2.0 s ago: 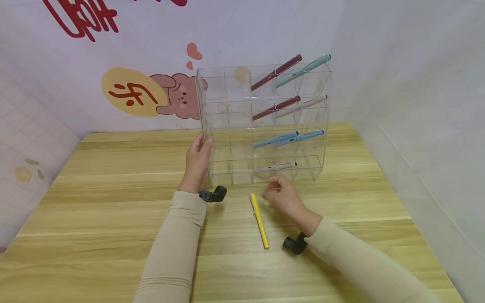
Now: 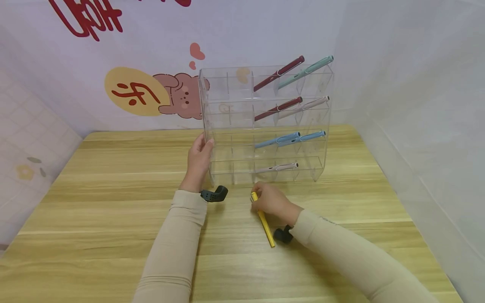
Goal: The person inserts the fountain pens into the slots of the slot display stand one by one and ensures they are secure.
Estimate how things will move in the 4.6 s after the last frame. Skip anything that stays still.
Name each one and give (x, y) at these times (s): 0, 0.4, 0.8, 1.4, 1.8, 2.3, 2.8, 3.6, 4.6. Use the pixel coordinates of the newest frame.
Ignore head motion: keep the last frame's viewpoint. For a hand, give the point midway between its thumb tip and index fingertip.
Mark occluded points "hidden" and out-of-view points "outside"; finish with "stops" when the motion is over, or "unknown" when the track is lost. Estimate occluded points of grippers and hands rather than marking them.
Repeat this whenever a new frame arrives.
yellow fountain pen: (264, 220) (266, 218) (277, 213) (296, 191) (307, 176) (321, 164) (323, 154) (306, 159) (300, 165)
right hand: (253, 203) (258, 196) (275, 190) (305, 169) (320, 159) (341, 148) (344, 145) (323, 152) (315, 160)

